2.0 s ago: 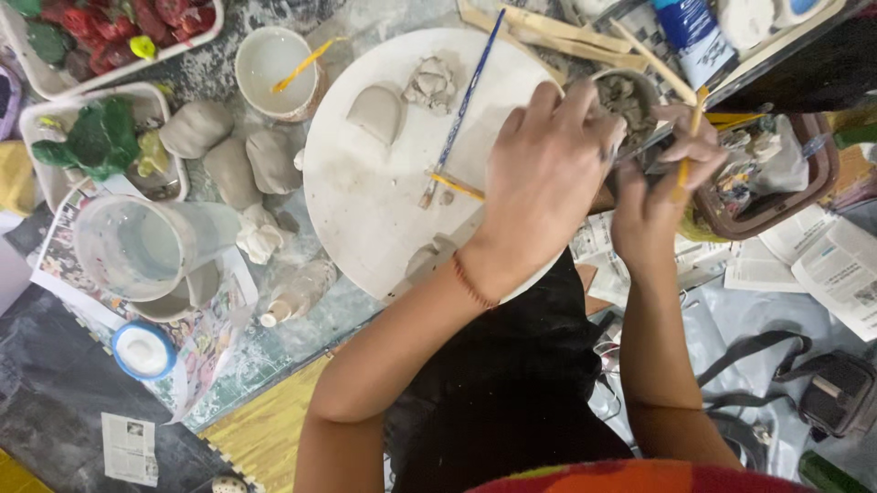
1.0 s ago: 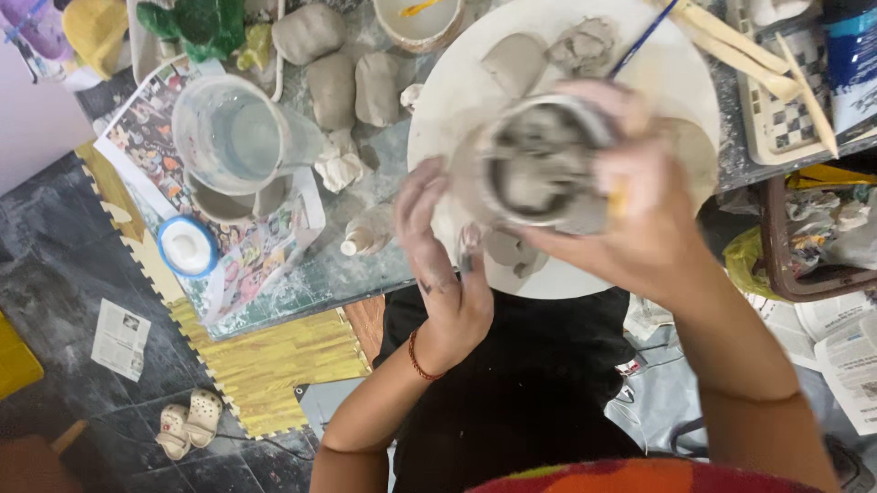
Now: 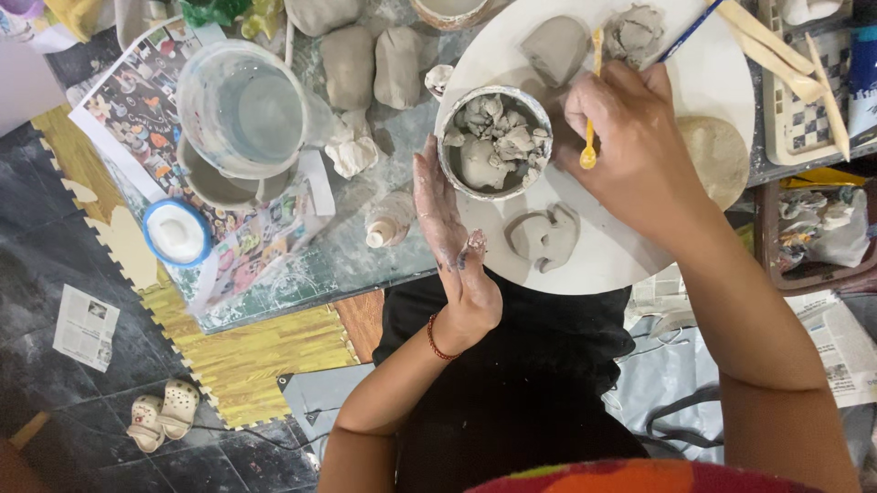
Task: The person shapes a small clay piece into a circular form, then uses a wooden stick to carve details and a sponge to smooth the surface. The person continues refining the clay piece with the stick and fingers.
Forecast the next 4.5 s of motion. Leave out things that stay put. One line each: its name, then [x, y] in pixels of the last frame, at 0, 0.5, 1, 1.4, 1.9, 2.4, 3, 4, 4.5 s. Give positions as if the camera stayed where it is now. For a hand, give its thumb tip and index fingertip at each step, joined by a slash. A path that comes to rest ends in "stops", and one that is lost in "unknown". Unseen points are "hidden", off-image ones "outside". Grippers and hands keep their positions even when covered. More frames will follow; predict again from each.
yellow sculpting tool with paddle end: [593, 99] [625, 131] [584, 132] [684, 267] [656, 283] [645, 290] [636, 274] [601, 301] [600, 311]
small flat round clay piece: [544, 237] [544, 237] [544, 237] [544, 237] [552, 225] [561, 218] [577, 221] [582, 212] [582, 214]
left hand: [482, 231]/[416, 160] [479, 232]/[418, 163] [500, 236]/[432, 174] [559, 280]/[523, 232] [547, 271]/[513, 220] [549, 270]/[532, 222] [576, 273]/[557, 212] [561, 282]/[552, 215] [560, 281]/[549, 215]
right hand: [560, 149]/[587, 130] [518, 143]/[585, 154] [506, 166]/[561, 173] [710, 323]/[655, 270] [647, 273]/[667, 275] [640, 279]/[656, 280] [622, 266]/[656, 262] [580, 267]/[587, 266] [582, 272]/[589, 268]

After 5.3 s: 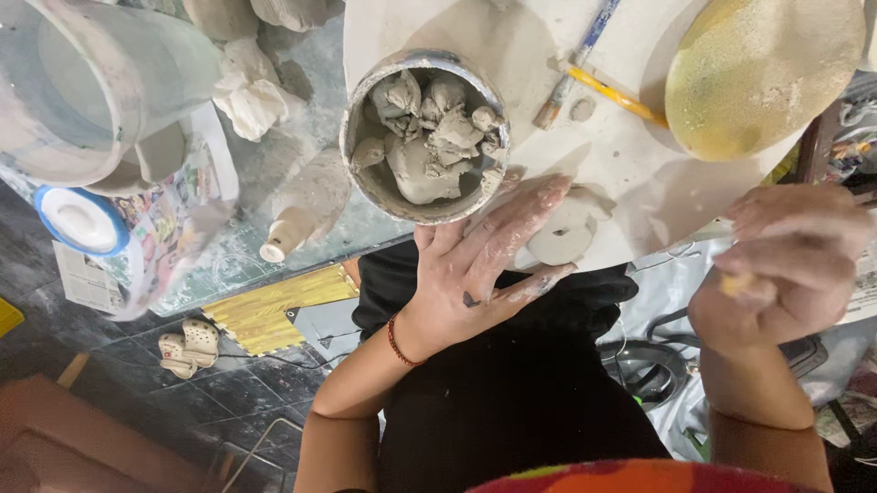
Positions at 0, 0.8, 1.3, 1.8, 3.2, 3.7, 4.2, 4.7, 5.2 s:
yellow sculpting tool with paddle end: [736, 283] [602, 310] [755, 342] [722, 272] [647, 279] [614, 280] [674, 290] [667, 303] [695, 282]
small flat round clay piece: [566, 227] [566, 229] [569, 229] [574, 230] [572, 241] [568, 245] [577, 239] stops
left hand: [558, 262]/[545, 199] [552, 269]/[553, 192] [563, 268]/[550, 194] [565, 265]/[558, 195] [576, 268]/[563, 203] stops
right hand: [695, 295]/[703, 250] [593, 259]/[598, 283] [687, 288]/[748, 274] [724, 262]/[735, 234] [581, 233]/[596, 238] [548, 231]/[569, 231] [603, 241]/[620, 250] [599, 264]/[617, 257] [620, 236]/[623, 243]

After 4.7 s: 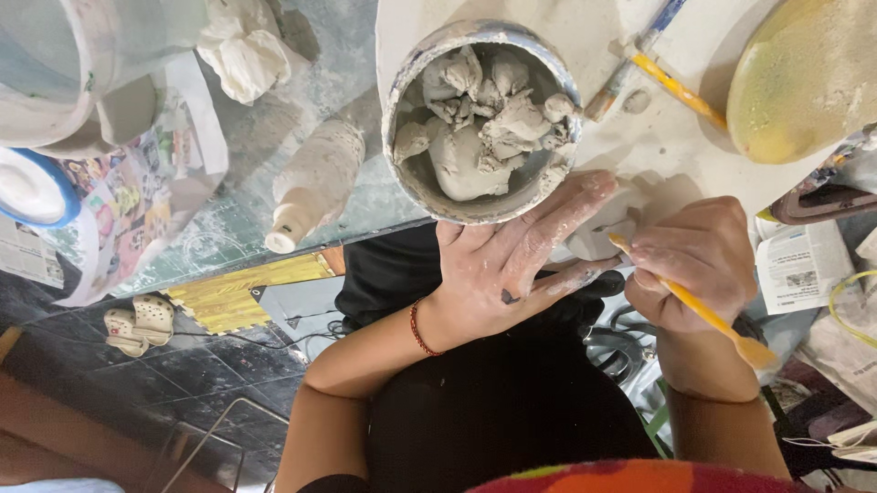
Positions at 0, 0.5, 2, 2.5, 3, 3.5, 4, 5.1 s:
yellow sculpting tool with paddle end: [689, 299] [719, 278] [810, 292] [794, 242] [809, 279] [708, 299] [683, 291] [688, 287]
small flat round clay piece: [602, 230] [603, 226] [636, 227] [640, 230] [639, 218] stops
left hand: [600, 259]/[600, 190] [597, 257]/[600, 188] [579, 235]/[610, 176] [612, 287]/[586, 163] [607, 270]/[638, 209] [612, 258]/[626, 187] [608, 262]/[628, 193] [606, 263]/[624, 196]
right hand: [618, 255]/[637, 248] [642, 226]/[643, 234] [785, 281]/[799, 266] [765, 239]/[772, 224] [747, 251]/[766, 226] [647, 267]/[655, 256] [633, 252]/[668, 238] [639, 241]/[645, 250]

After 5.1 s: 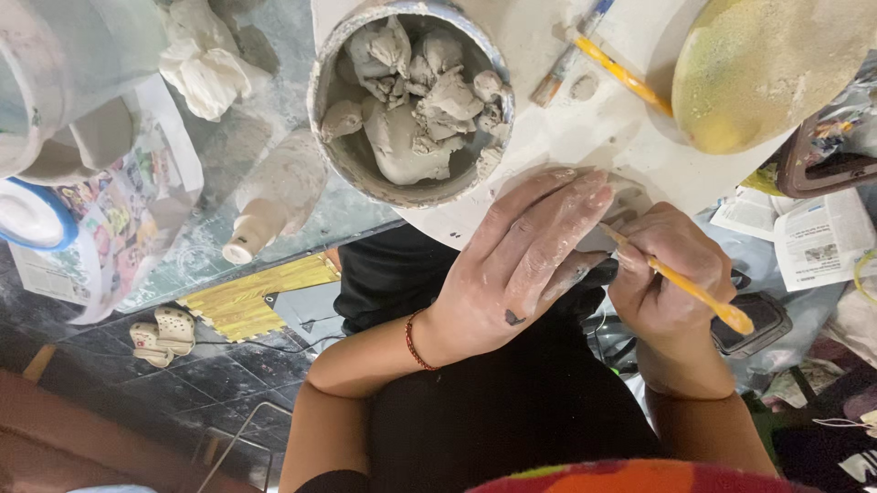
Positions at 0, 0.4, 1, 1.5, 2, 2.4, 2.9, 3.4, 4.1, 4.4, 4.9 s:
yellow sculpting tool with paddle end: [676, 278] [735, 263] [642, 316] [637, 311] [677, 314] [663, 309] [687, 310] [733, 269] [701, 290] [719, 296] [697, 294]
small flat round clay piece: [612, 214] [614, 213] [612, 218] [613, 219] [614, 219] [614, 217] [617, 218] [594, 222] [596, 222] [579, 216] [579, 216]
left hand: [587, 259]/[591, 191] [597, 256]/[598, 189] [591, 258]/[595, 190] [590, 257]/[597, 189] [594, 256]/[600, 188] [589, 255]/[600, 192] [595, 255]/[605, 189] [588, 271]/[595, 177] [587, 278]/[593, 191] [606, 317]/[607, 257] [570, 324]/[579, 301]
right hand: [621, 234]/[632, 242] [664, 253]/[683, 243] [611, 282]/[634, 278] [606, 271]/[634, 270] [634, 264]/[654, 262] [623, 260]/[636, 263] [615, 263]/[640, 271] [717, 266]/[731, 248] [681, 274]/[710, 264] [707, 290]/[720, 268] [671, 292]/[681, 274]

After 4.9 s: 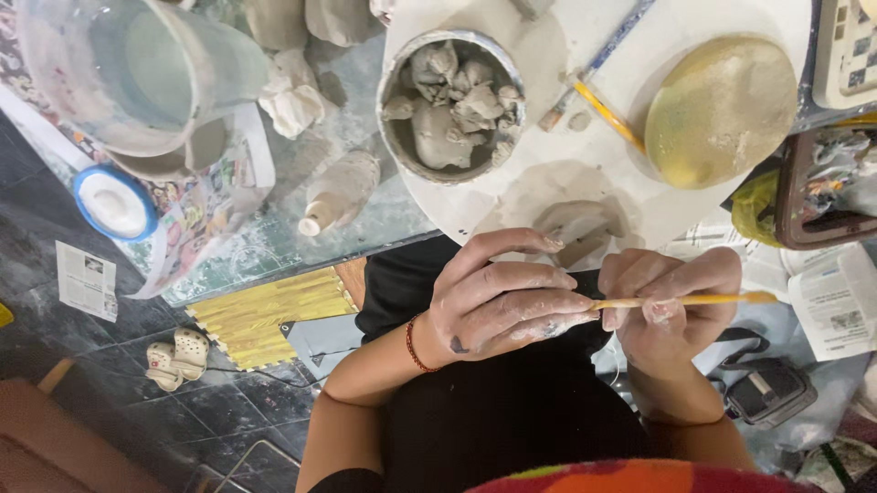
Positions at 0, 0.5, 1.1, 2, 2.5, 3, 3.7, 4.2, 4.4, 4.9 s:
yellow sculpting tool with paddle end: [682, 300] [699, 294] [672, 292] [706, 281] [713, 271] hidden hidden [768, 75] stops
small flat round clay piece: [578, 234] [578, 234] [578, 234] [578, 234] [595, 237] [572, 228] [573, 222] [582, 209] [583, 212] [593, 217]
thin yellow paintbrush: [608, 116] [608, 116] [608, 116] [608, 116] [608, 116] [608, 116] [755, 143] [750, 265] [725, 250] [673, 266]
left hand: [573, 319]/[581, 293] [548, 306]/[526, 268] [487, 181]/[492, 167] [537, 268]/[544, 267] [582, 290]/[597, 220] [567, 270]/[565, 210] [576, 264]/[534, 242] [577, 249]/[540, 227] [573, 253]/[544, 220] [575, 258]/[551, 223]
right hand: [660, 296]/[670, 285] [683, 289]/[699, 276] [653, 294]/[673, 272] [688, 267]/[717, 263] [706, 255]/[747, 253] [727, 118]/[737, 91] [737, 132]/[757, 109] [719, 253]/[718, 231] [668, 247]/[683, 229] [630, 235]/[639, 232]

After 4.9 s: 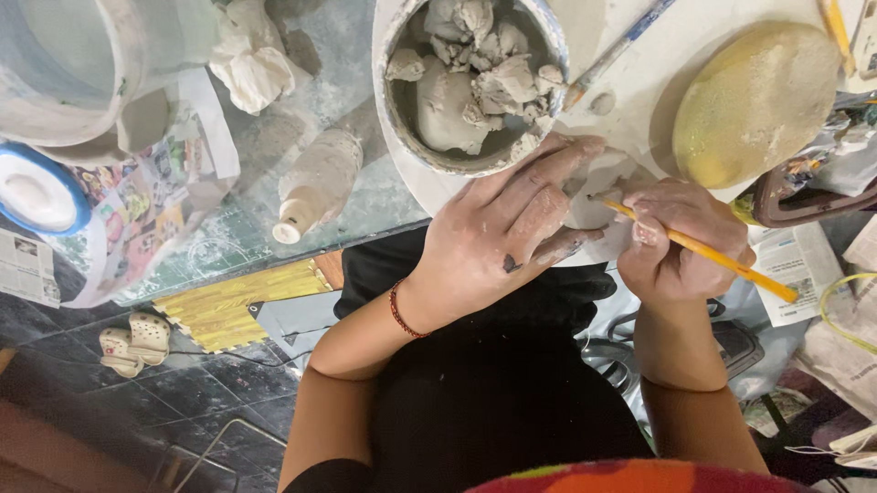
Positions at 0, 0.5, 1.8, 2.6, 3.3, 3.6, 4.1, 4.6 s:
small flat round clay piece: [602, 192] [601, 192] [599, 188] [597, 179] [604, 173] [607, 175] [616, 184] [606, 195]
thin yellow paintbrush: [699, 248] [668, 251] [744, 253] [681, 251] [663, 251] [665, 252] [662, 267] [740, 245]
left hand: [586, 239]/[561, 200] [579, 238]/[552, 215] [579, 233]/[557, 207] [581, 216]/[558, 184] [587, 219]/[560, 191] [583, 214]/[567, 186] [585, 217]/[616, 152] [593, 243]/[608, 149]
right hand: [644, 212]/[650, 208] [615, 206]/[629, 210] [686, 231]/[691, 211] [628, 219]/[642, 208] [605, 205]/[623, 204] [614, 203]/[630, 205] [621, 218]/[636, 215] [696, 236]/[721, 219]

